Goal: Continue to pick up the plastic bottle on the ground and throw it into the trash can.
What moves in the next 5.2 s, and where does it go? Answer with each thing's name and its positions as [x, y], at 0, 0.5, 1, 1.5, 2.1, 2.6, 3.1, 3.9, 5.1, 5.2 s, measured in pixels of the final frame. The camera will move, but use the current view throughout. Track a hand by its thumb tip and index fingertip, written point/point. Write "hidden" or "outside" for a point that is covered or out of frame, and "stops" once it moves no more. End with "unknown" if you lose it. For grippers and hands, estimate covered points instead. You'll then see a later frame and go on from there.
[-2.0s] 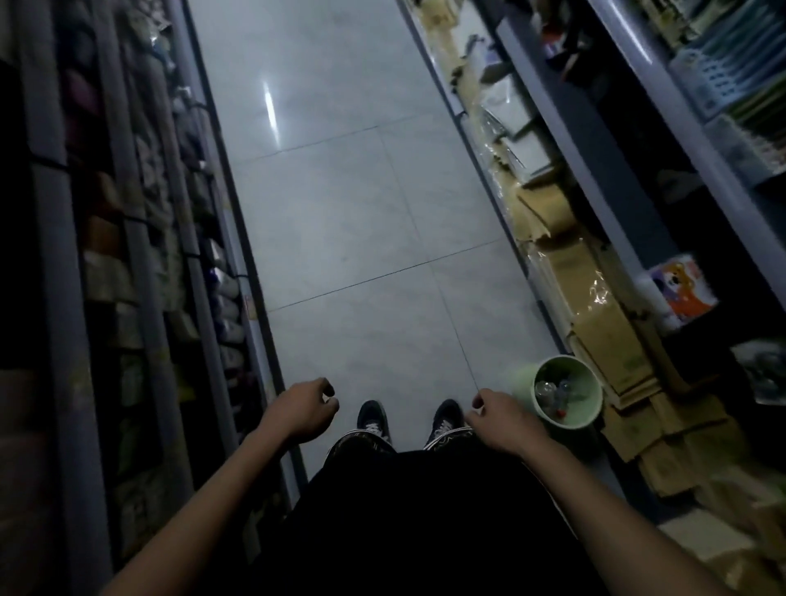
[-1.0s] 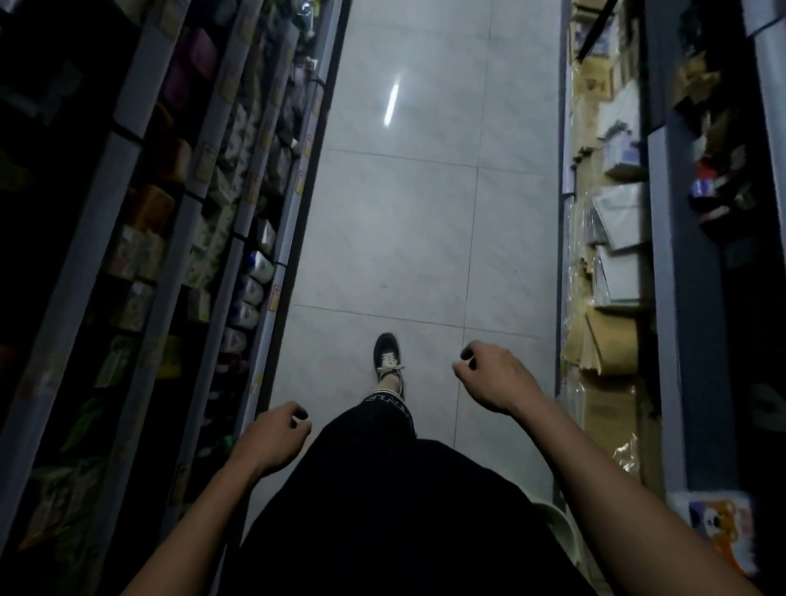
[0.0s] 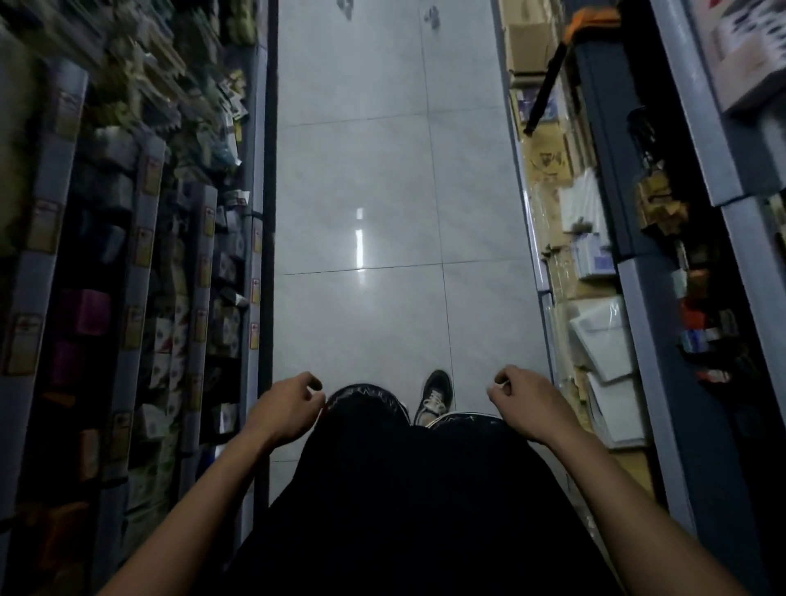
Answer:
crushed blue-label bottle: [432, 17] [432, 17] [432, 17] [432, 17] [432, 17] [432, 17] [432, 17] [434, 14] outside outside
clear bottle with white label and red characters: [345, 6] [345, 6] [345, 6] [345, 6] [345, 6] [345, 6] [345, 6] [345, 6] outside outside
left hand: [323, 390]/[321, 389] [309, 241]/[310, 246] [324, 64]/[325, 74] outside outside outside outside [396, 4]/[396, 9] outside outside
right hand: [489, 384]/[497, 381] [448, 174]/[457, 180] [464, 70]/[473, 85] outside outside outside outside [429, 16]/[439, 9] outside outside

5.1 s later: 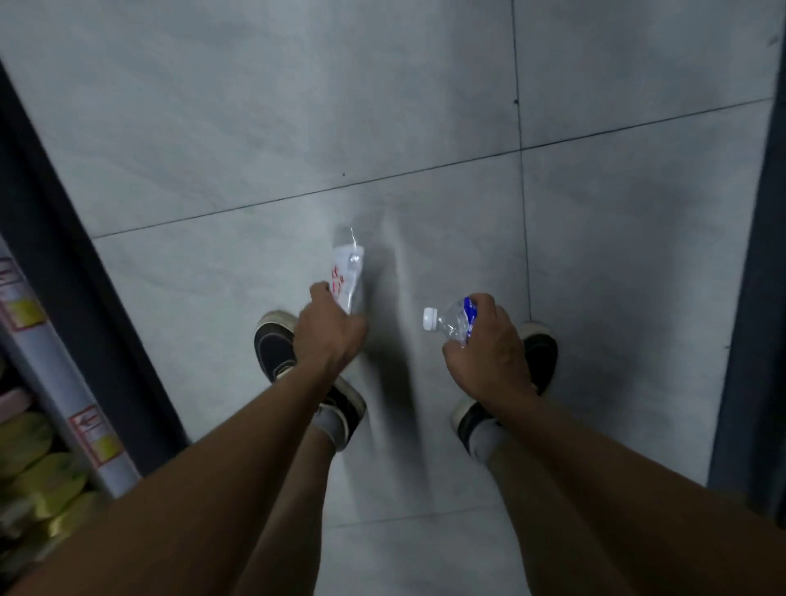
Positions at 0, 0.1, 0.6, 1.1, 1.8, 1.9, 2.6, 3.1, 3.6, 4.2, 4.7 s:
crushed blue-label bottle: [461, 320] [491, 360] hidden hidden hidden hidden outside outside outside outside outside
clear bottle with white label and red characters: [346, 275] [357, 316] hidden hidden hidden hidden outside outside outside outside outside
left hand: [358, 322]/[331, 295] [368, 370]/[346, 334] unknown
right hand: [456, 351]/[471, 310] [484, 394]/[499, 349] unknown

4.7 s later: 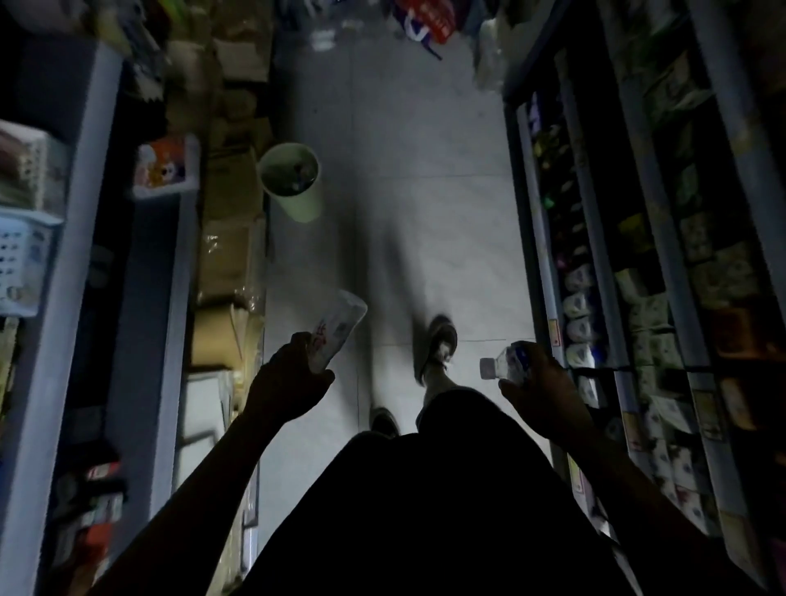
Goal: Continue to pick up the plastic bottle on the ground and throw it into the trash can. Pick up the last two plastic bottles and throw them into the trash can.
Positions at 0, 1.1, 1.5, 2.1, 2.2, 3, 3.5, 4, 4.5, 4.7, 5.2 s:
crushed blue-label bottle: [510, 365] [396, 108] [360, 91] [319, 160] [309, 175] [284, 178] [284, 178] [284, 178] [284, 178] hidden hidden
clear bottle with white label and red characters: [333, 332] [276, 168] [265, 143] [290, 193] [285, 198] [293, 197] [293, 197] [293, 197] hidden hidden hidden
left hand: [330, 373]/[314, 340] [271, 121]/[261, 123] [253, 73]/[243, 92] [272, 142]/[269, 160] [271, 152]/[264, 169] [262, 101]/[265, 111] [318, 77]/[317, 92] [446, 96]/[448, 107] [492, 93]/[493, 108] [487, 96]/[489, 109] [515, 130]/[515, 138]
right hand: [502, 384]/[511, 350] [362, 34]/[381, 35] [326, 14]/[339, 17] [288, 111]/[301, 117] [283, 129]/[295, 139] [312, 76]/[317, 79] [321, 26]/[322, 31] [355, 48]/[354, 51] [384, 73]/[380, 81] [376, 86]/[372, 97] [398, 179]/[392, 192]

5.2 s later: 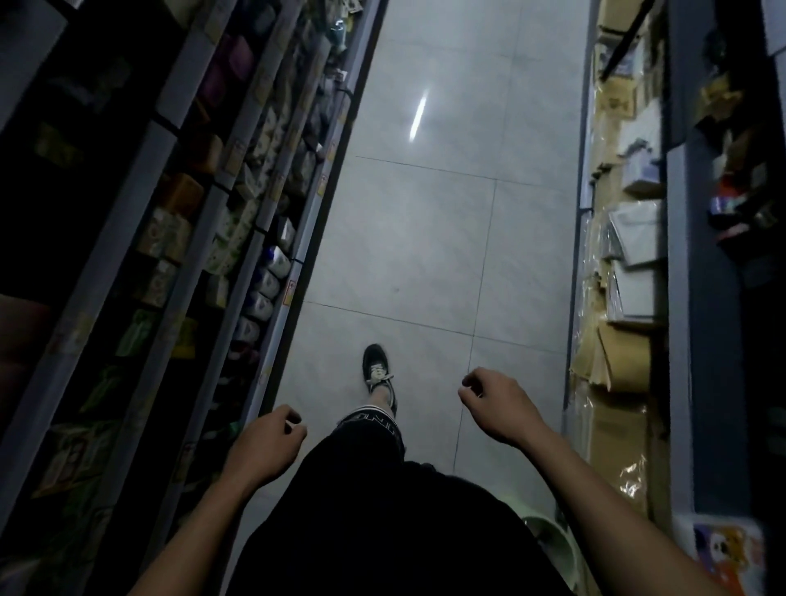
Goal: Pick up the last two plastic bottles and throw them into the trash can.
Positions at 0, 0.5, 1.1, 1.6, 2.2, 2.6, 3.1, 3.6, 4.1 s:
left hand: [304, 423]/[303, 420] [351, 237]/[348, 241] [442, 85]/[434, 96] outside/[433, 10] outside outside outside outside outside
right hand: [462, 386]/[465, 383] [491, 264]/[494, 270] [570, 101]/[567, 111] outside outside outside outside outside outside

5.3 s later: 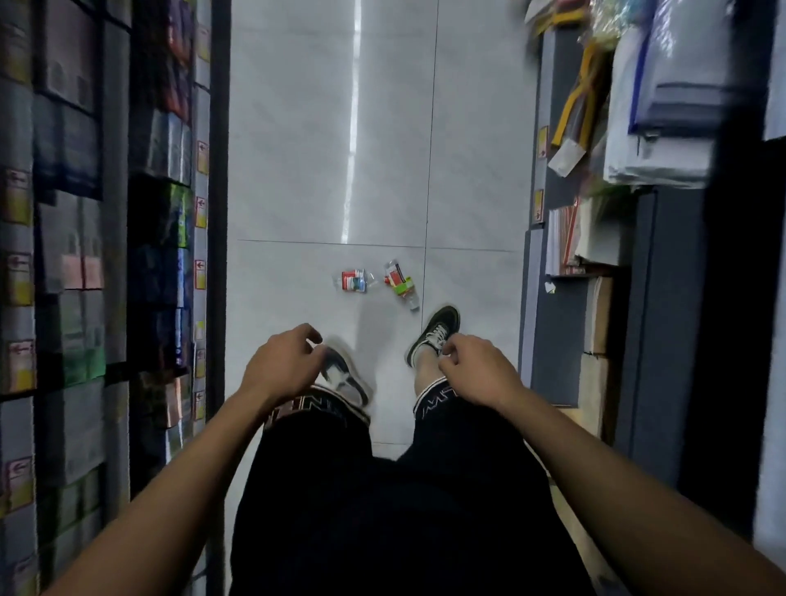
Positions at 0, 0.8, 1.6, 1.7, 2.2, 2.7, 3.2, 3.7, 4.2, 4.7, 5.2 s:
clear bottle with red cap: [354, 281] [364, 282] [339, 280] [335, 278] [288, 283] [276, 252] [379, 476] outside outside outside outside
bottle with green, red and white label: [402, 284] [398, 279] [396, 282] [400, 288] [420, 312] [398, 489] outside outside outside outside outside
left hand: [328, 343]/[326, 340] [356, 297]/[363, 273] [339, 297]/[327, 276] [334, 294]/[321, 273] [283, 320]/[278, 276] [256, 287]/[271, 238] [335, 507]/[389, 475] outside outside outside outside
right hand: [441, 355]/[442, 358] [397, 300]/[413, 288] [399, 314]/[422, 293] [402, 321]/[429, 296] [392, 354]/[450, 340] [349, 511]/[403, 522] outside outside outside outside outside

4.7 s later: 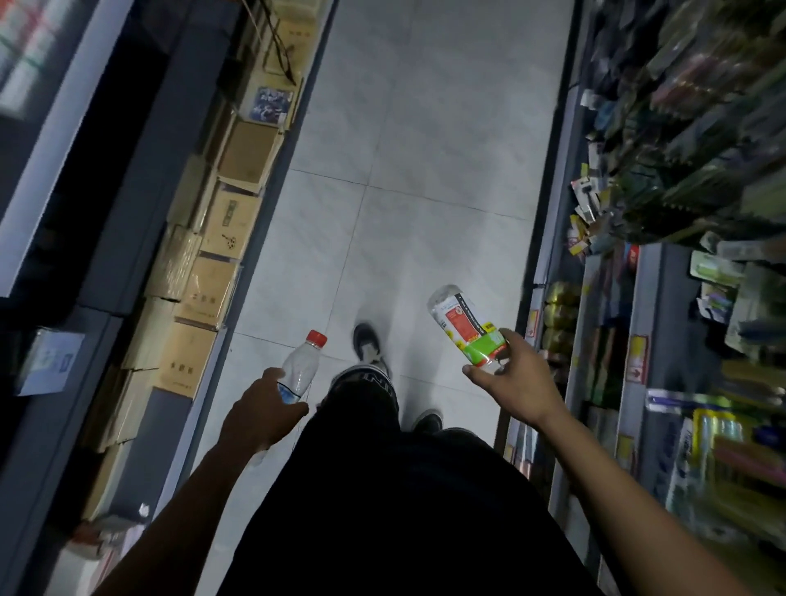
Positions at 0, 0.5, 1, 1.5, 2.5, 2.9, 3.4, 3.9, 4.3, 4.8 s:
clear bottle with red cap: [292, 381] [316, 199] [385, 53] outside outside outside outside outside outside outside
bottle with green, red and white label: [468, 328] [470, 190] [527, 58] outside outside outside outside outside outside outside
left hand: [309, 406]/[284, 380] [325, 213]/[312, 195] [393, 68]/[378, 52] outside outside outside outside outside outside outside
right hand: [464, 369]/[483, 344] [463, 218]/[488, 203] [517, 79]/[539, 79] outside outside outside outside outside outside outside

